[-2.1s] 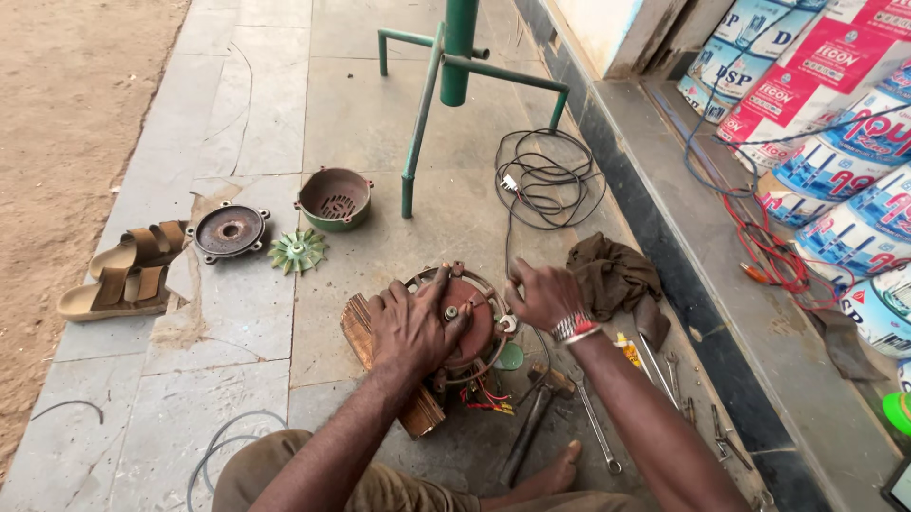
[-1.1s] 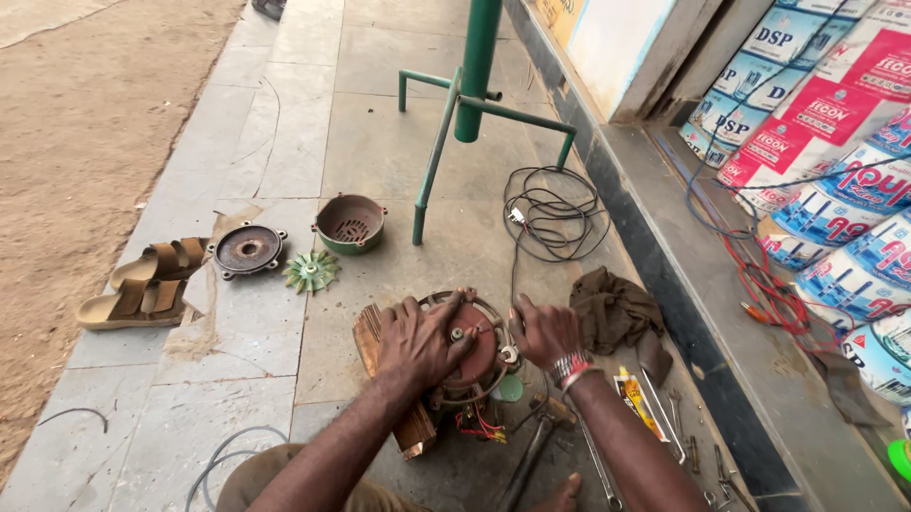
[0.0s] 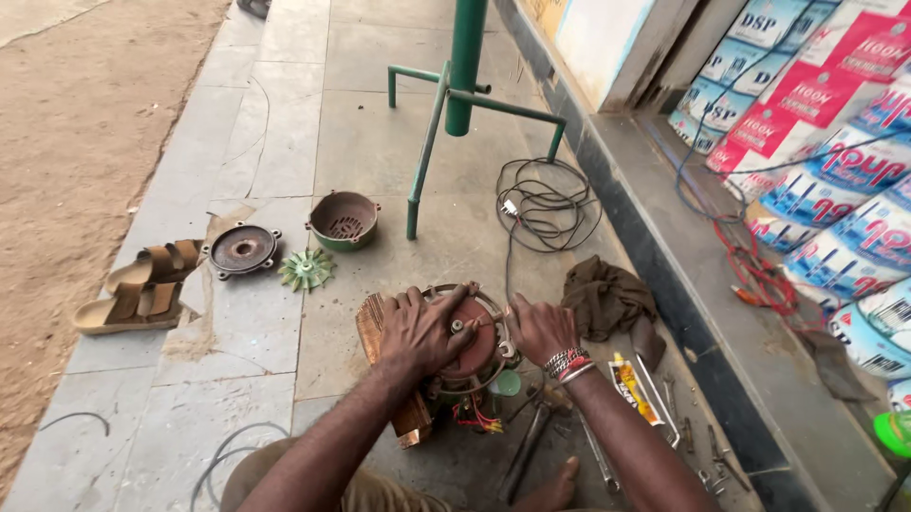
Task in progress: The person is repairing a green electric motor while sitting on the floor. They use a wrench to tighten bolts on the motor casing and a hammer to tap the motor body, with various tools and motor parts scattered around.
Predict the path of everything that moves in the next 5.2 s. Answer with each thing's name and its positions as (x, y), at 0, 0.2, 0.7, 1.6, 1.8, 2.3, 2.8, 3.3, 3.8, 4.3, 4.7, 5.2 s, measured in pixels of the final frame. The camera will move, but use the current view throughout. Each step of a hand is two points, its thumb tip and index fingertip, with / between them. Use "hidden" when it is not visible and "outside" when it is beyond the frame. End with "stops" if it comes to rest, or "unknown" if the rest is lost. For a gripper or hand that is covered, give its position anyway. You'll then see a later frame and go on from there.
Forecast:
green electric pump motor on wooden base: (455, 350) (450, 346) (446, 350) (455, 367) (453, 368) (457, 371) (452, 371) (476, 370) (481, 365) (478, 362) (481, 364) (473, 367)
small silver wrench: (511, 341) (517, 340) (522, 351) (526, 372) (523, 375) (524, 384) (524, 378) (548, 366) (557, 357) (553, 346) (598, 324) (622, 464)
left hand: (477, 325)/(462, 280) (471, 321)/(456, 278) (471, 327)/(459, 281) (473, 341)/(456, 297) (475, 342)/(458, 291) (480, 348)/(451, 295) (475, 347)/(447, 297) (496, 343)/(461, 300) (502, 341)/(463, 299) (495, 337)/(455, 296) (498, 337)/(456, 300) (484, 371)/(449, 299)
right hand: (509, 310)/(518, 311) (511, 334)/(525, 330) (521, 350)/(519, 345) (533, 373)/(538, 371) (532, 380)/(532, 377) (514, 380)/(530, 375) (530, 346)/(539, 370) (559, 330)/(566, 352) (554, 316)/(573, 337) (546, 313)/(571, 336) (612, 301)/(612, 302) (606, 407)/(627, 382)

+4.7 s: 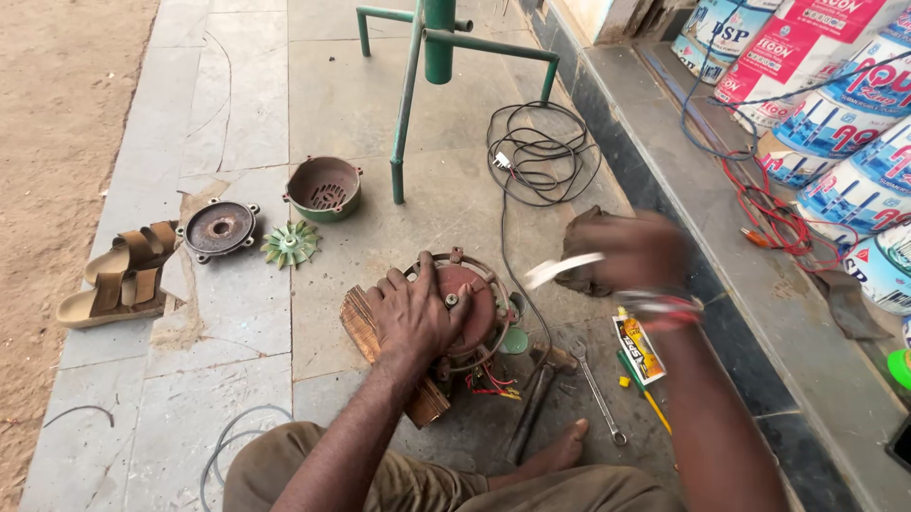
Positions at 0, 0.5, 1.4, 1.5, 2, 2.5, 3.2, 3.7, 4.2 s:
green electric pump motor on wooden base: (450, 319) (441, 322) (444, 316) (444, 313) (457, 322) (460, 323) (483, 353) (479, 349) (469, 322)
small silver wrench: (569, 265) (604, 402) stops
left hand: (466, 289)/(420, 253) (450, 325)/(411, 253) (447, 347)/(385, 340) (453, 352)/(392, 344) (382, 345)/(389, 341) (408, 296)/(408, 303) (433, 311)/(431, 317) (426, 313)/(434, 309) (409, 310)/(412, 312)
right hand: (586, 240)/(586, 240) (588, 349)/(610, 323) (526, 231)/(533, 197) (482, 253)/(475, 205) (509, 337)/(586, 310) (505, 351)/(538, 312) (574, 382)/(596, 327) (582, 365)/(594, 328) (560, 324)/(590, 272)

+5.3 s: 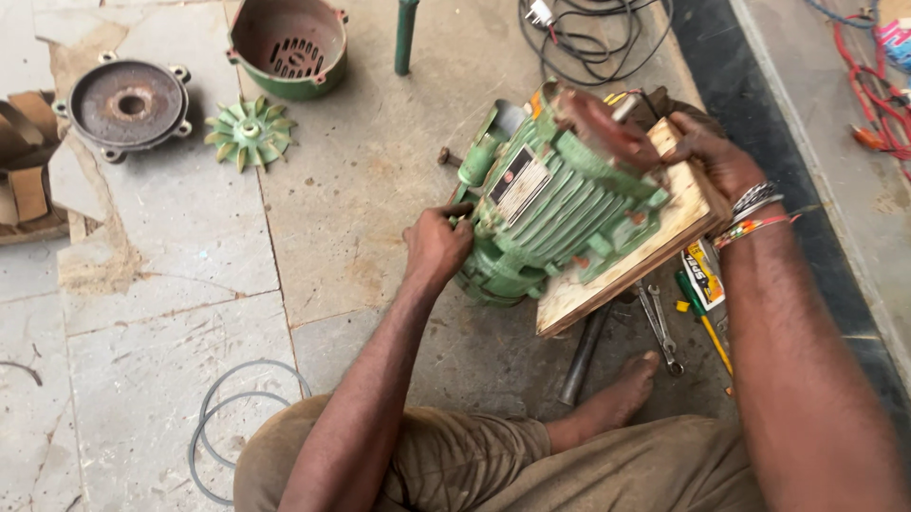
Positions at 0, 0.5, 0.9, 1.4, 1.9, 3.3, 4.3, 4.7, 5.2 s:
green electric pump motor on wooden base: (561, 199) (563, 181) (565, 186) (551, 232) (527, 253) (545, 231) (433, 246) (423, 251) (515, 264)
left hand: (463, 223)/(467, 205) (461, 215)/(471, 199) (461, 217)/(470, 202) (453, 239)/(465, 216) (499, 237)/(460, 158) (489, 203)/(489, 196) (337, 193)/(336, 196) (327, 192)/(316, 196) (438, 211)/(381, 200)
right hand: (676, 152)/(663, 118) (680, 123)/(655, 107) (679, 130)/(658, 111) (675, 204)/(693, 157) (621, 236)/(677, 163) (607, 197)/(660, 180) (563, 245)/(565, 205) (559, 229)/(556, 204) (595, 292)/(609, 268)

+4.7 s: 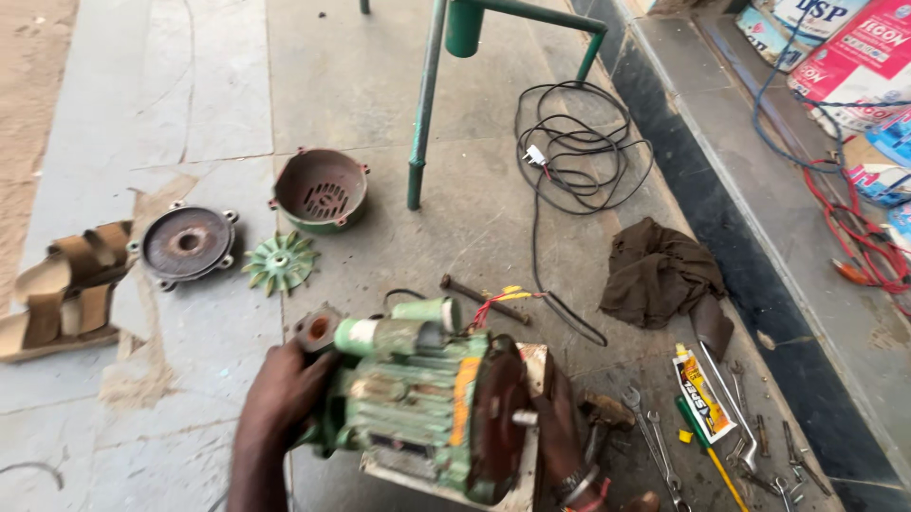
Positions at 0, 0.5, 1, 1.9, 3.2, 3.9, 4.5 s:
green electric pump motor on wooden base: (416, 405) (495, 428) (499, 420) (519, 474) (519, 486) (524, 488) (525, 495)
metal-handled hammer: (599, 434) (599, 434) (599, 434) (612, 454) (598, 501) (603, 504) (613, 511)
left hand: (336, 354)/(328, 352) (424, 384)/(377, 371) (434, 382)/(384, 371) (521, 489)/(524, 391) outside/(510, 405) outside/(511, 407) outside/(515, 413)
right hand: (540, 388)/(542, 356) (574, 454)/(589, 427) (586, 429)/(572, 411) (615, 479)/(603, 470) outside/(592, 505) outside/(611, 506) outside/(616, 508)

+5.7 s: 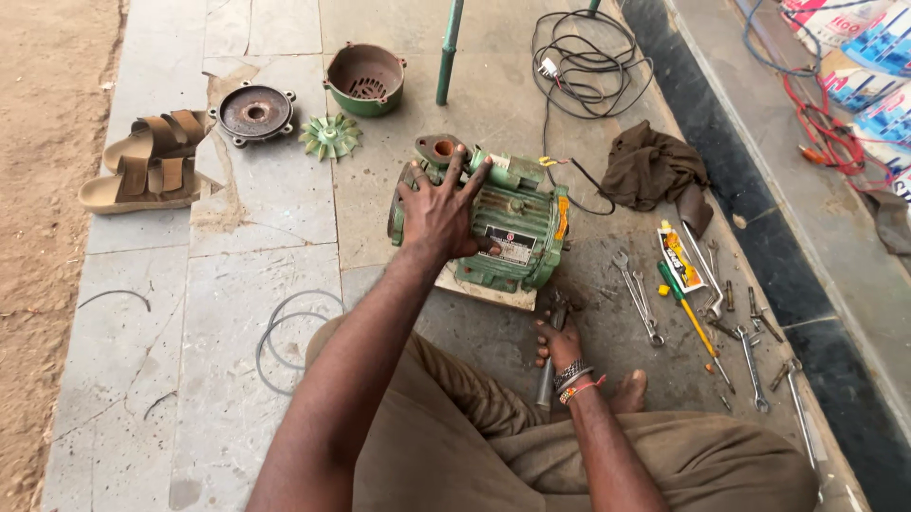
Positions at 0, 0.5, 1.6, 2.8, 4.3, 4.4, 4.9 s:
green electric pump motor on wooden base: (495, 225) (501, 219) (525, 221) (497, 231) (483, 229) (477, 229) (475, 226)
metal-handled hammer: (554, 336) (634, 268) (600, 286) (611, 338) (551, 334) (553, 334) (548, 344)
left hand: (493, 260)/(488, 162) (525, 253)/(529, 171) (554, 295)/(559, 202) (536, 304)/(550, 200) (495, 270)/(543, 213) (497, 268)/(547, 214) (493, 292)/(540, 217)
right hand: (534, 316)/(544, 308) (606, 269)/(619, 263) (580, 268)/(585, 270) (580, 318)/(590, 317) (530, 328)/(545, 316) (534, 329)/(546, 316) (529, 339)/(542, 327)

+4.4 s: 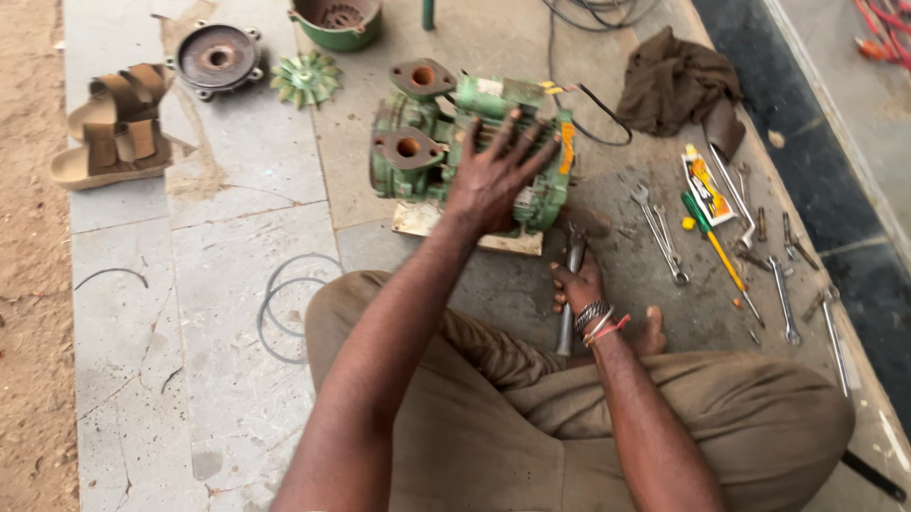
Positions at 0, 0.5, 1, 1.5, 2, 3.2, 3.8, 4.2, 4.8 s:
green electric pump motor on wooden base: (484, 159) (482, 157) (491, 158) (490, 158) (486, 157) (481, 157) (474, 152) (495, 144) (504, 145)
metal-handled hammer: (572, 267) (568, 278) (582, 276) (627, 266) (603, 269) (575, 269) (590, 262) (596, 256) (596, 256)
left hand: (508, 202)/(562, 135) (506, 229)/(554, 140) (516, 219)/(560, 135) (519, 224)/(561, 140) (513, 210)/(560, 139) (508, 207)/(534, 125) (511, 223)/(521, 127) (529, 215)/(520, 129) (524, 213)/(506, 135)
right hand: (551, 264)/(563, 249) (545, 275)/(559, 262) (589, 251)/(602, 247) (607, 249)/(615, 250) (591, 254)/(599, 249) (555, 259)/(564, 256) (575, 268)/(601, 286) (675, 240)/(684, 226) (694, 222)/(695, 199)

